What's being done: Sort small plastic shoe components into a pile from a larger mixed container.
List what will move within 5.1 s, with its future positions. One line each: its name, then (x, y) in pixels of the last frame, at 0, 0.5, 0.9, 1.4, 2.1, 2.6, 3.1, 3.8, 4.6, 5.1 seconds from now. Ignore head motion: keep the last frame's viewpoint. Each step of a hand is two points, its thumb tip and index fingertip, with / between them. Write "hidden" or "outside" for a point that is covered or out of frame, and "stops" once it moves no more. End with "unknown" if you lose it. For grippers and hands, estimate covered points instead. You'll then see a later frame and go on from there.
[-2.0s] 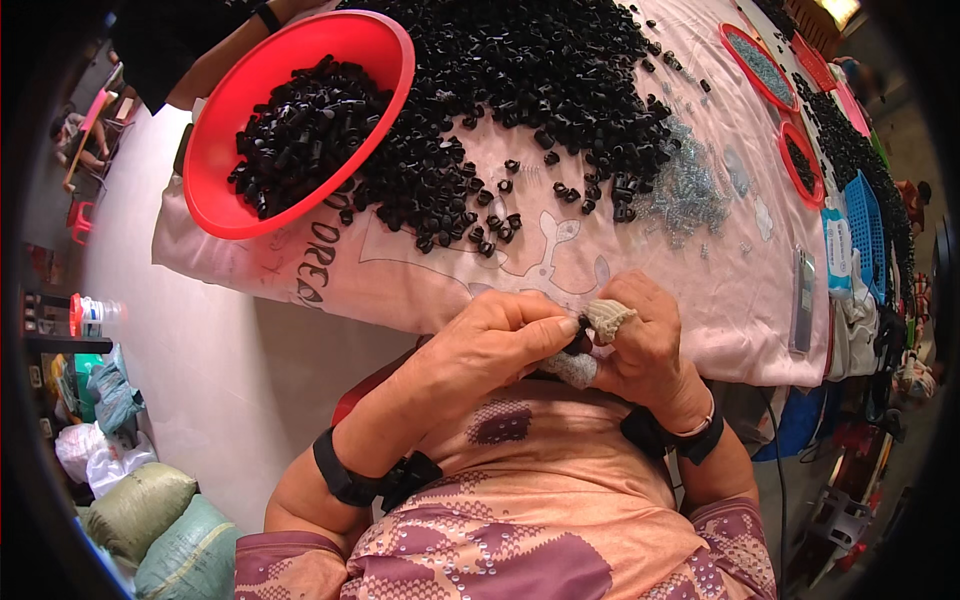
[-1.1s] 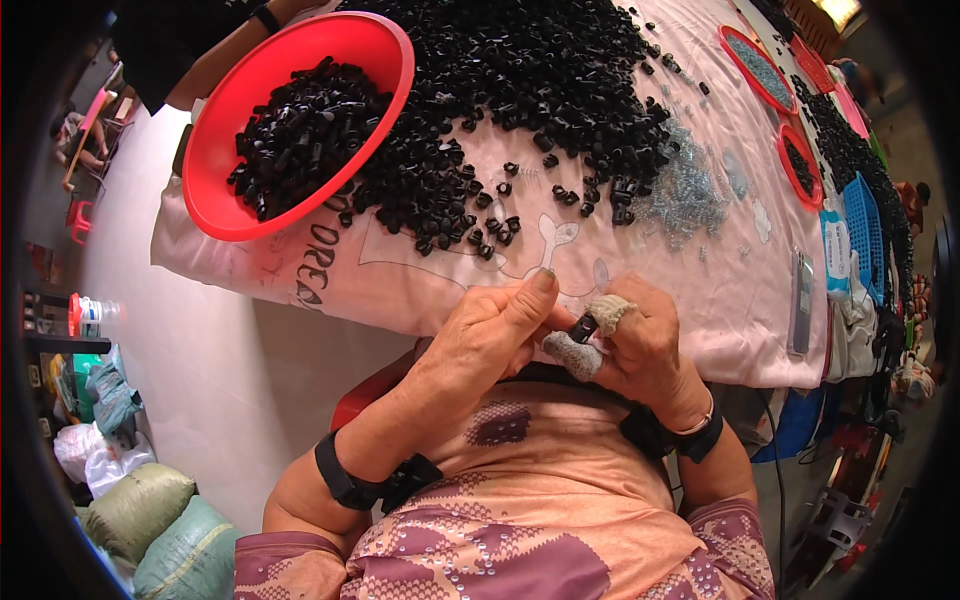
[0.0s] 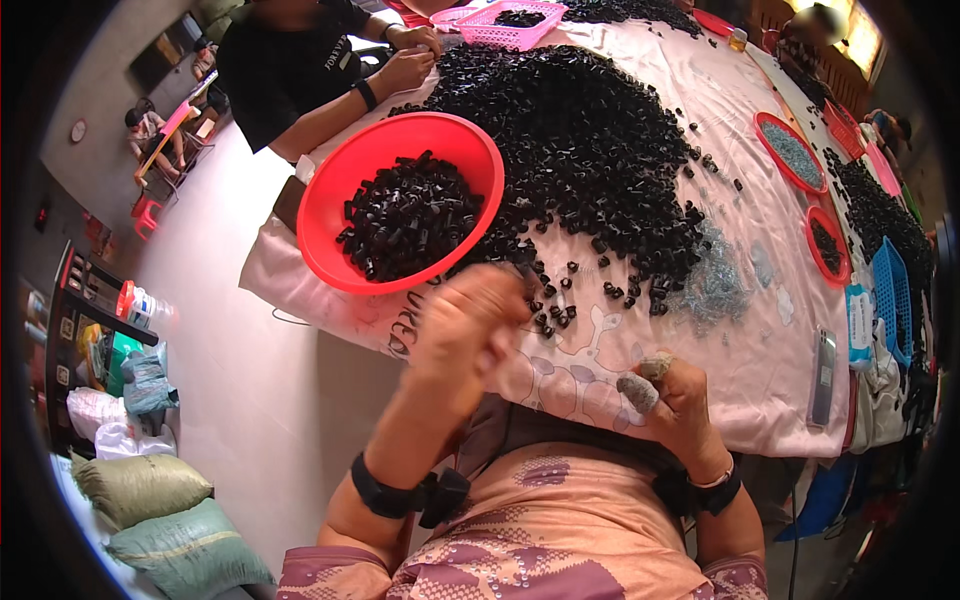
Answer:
left hand: (506, 285)/(527, 298) (593, 374)/(597, 381) (598, 379)/(597, 389) stops
right hand: (619, 387)/(634, 382) (620, 373)/(631, 370) (614, 361)/(616, 347) (562, 261)/(533, 240) (592, 231)/(570, 211) (619, 264)/(601, 250) (609, 271)/(586, 254) (691, 363)/(674, 337) (619, 301)/(596, 278) (588, 270)/(575, 258)

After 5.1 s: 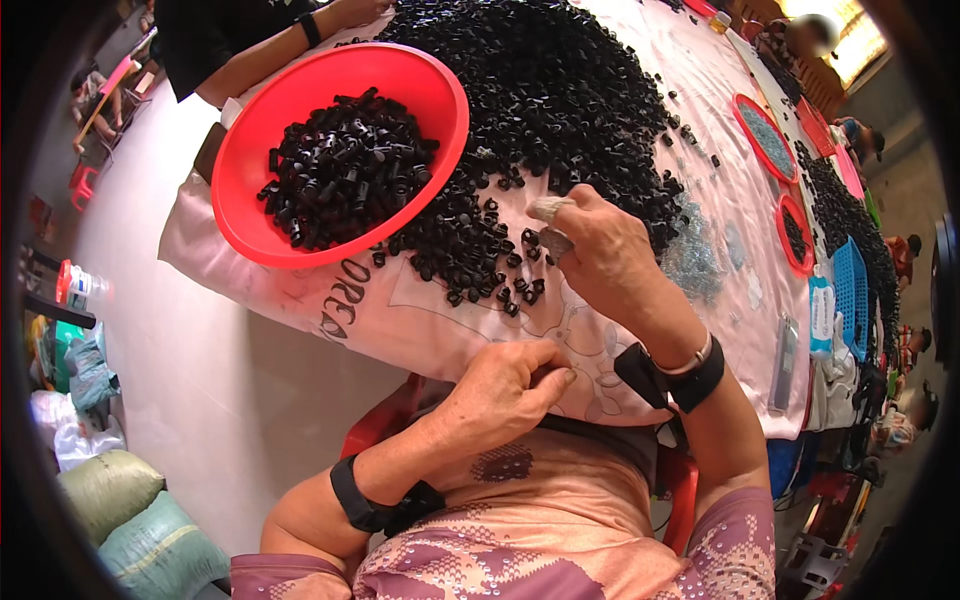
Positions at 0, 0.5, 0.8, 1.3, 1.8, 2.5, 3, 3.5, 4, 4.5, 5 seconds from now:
small black plastic part: hidden hidden (569, 342) (569, 381) (572, 363) (568, 355) (563, 353) (572, 354) (564, 344) (549, 341) (550, 347)
left hand: (570, 374)/(564, 377) (569, 370)/(563, 379) (550, 328)/(567, 353) (569, 384)/(580, 379) (562, 366)/(570, 359) (560, 360)/(572, 350) (561, 352)/(566, 336) (565, 359)/(566, 347) (558, 350)/(560, 339) (545, 348)/(550, 336) (547, 353)/(549, 342)
right hand: (560, 238)/(545, 223) (563, 251)/(547, 216) (575, 350)/(600, 291) (604, 335)/(596, 302) (590, 340)/(591, 321) (599, 346)/(595, 333) (600, 349)/(597, 335) (595, 355)/(591, 336) (591, 365)/(575, 336) (618, 329)/(618, 313) (623, 312)/(623, 273)

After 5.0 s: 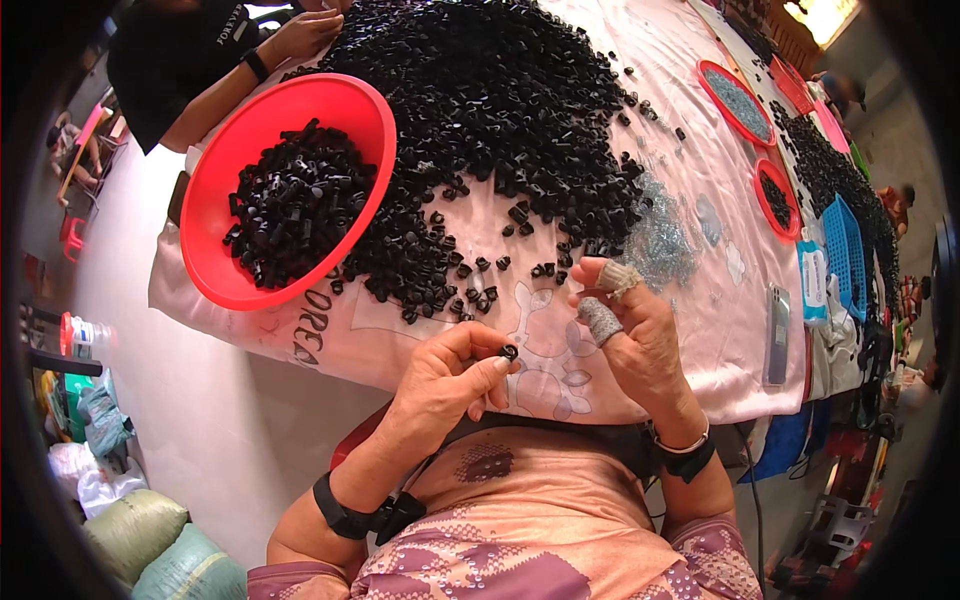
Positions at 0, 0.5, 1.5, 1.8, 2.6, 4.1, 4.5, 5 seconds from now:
small black plastic part: (509, 352) (511, 357) (512, 357) (513, 358) (513, 358) hidden (527, 380) (525, 382)
right hand: (582, 309)/(579, 269) (577, 273)/(563, 237) (603, 261)/(580, 240) (589, 260)/(562, 242) (575, 306)/(545, 281) (511, 272)/(486, 235) (484, 307)/(485, 250) (464, 283)/(468, 224)

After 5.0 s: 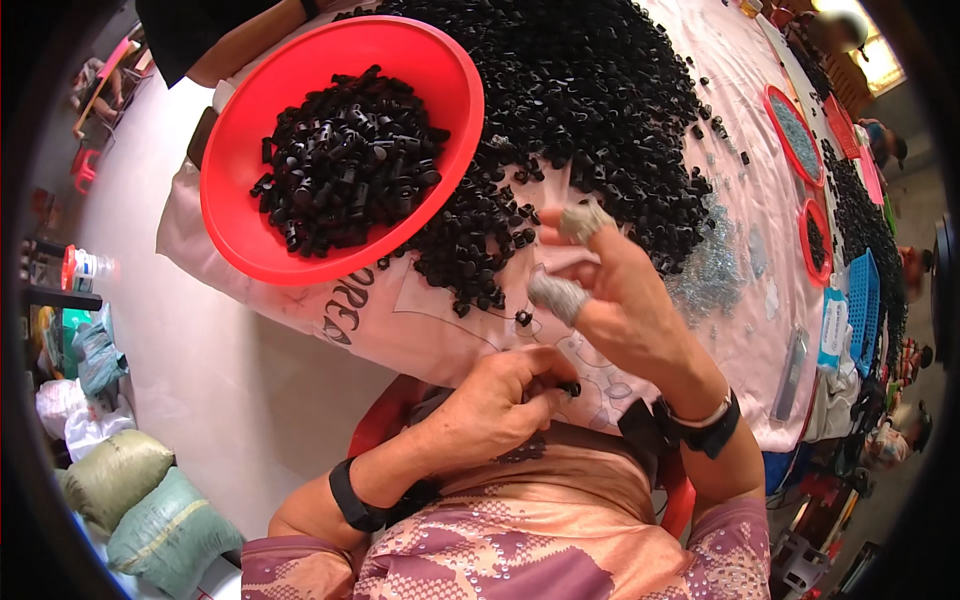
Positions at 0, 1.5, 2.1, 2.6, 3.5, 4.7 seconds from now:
small black plastic part: (570, 388) (568, 378) (573, 372) (575, 373) (581, 381) (570, 362)
left hand: (557, 397)/(572, 385) (566, 387)/(567, 377) (569, 381)/(576, 370) (570, 381)/(577, 369) (578, 391)/(582, 377) (573, 374)/(576, 365)
right hand: (537, 283)/(543, 215) (673, 357)/(677, 331) (651, 356)/(653, 339) (646, 361)/(645, 351) (642, 360)/(646, 342) (642, 282)/(634, 269)

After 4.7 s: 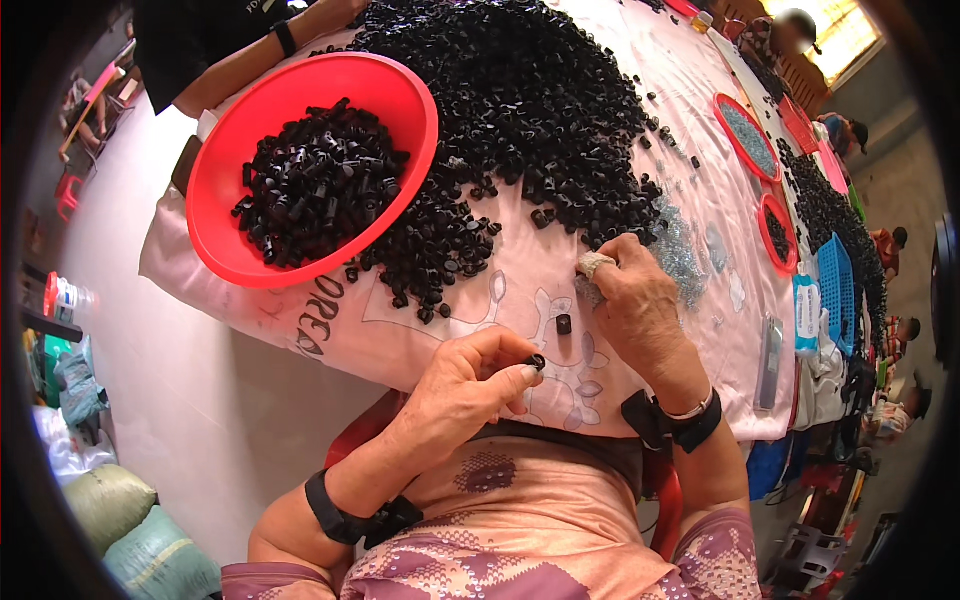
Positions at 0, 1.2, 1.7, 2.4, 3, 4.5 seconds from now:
small black plastic part: (535, 361) (546, 376) (544, 378) (545, 376) (551, 376) (553, 387)
right hand: (601, 285)/(593, 273) (577, 383)/(573, 358) (586, 385)/(565, 366) (580, 383)/(565, 362) (562, 389)/(560, 368) (540, 402)/(572, 394)

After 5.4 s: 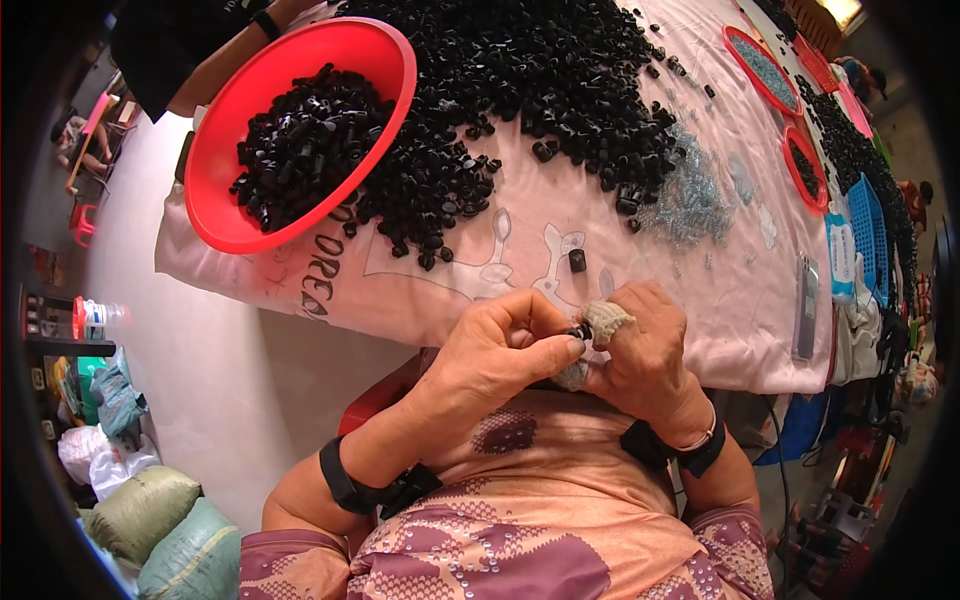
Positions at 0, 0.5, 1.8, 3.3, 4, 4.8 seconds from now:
small black plastic part: (576, 261) (576, 261) (576, 261) (579, 285) (546, 314) (562, 324)
left hand: (575, 344)/(573, 338) (573, 330)/(576, 330) (572, 332)/(571, 347) (539, 302)/(548, 297) (540, 316)/(544, 311) (557, 335)/(565, 321)
right hand: (559, 359)/(591, 328) (557, 353)/(587, 330) (569, 364)/(577, 312) (587, 315)/(589, 280) (689, 301)/(691, 283) (598, 321)/(600, 299)

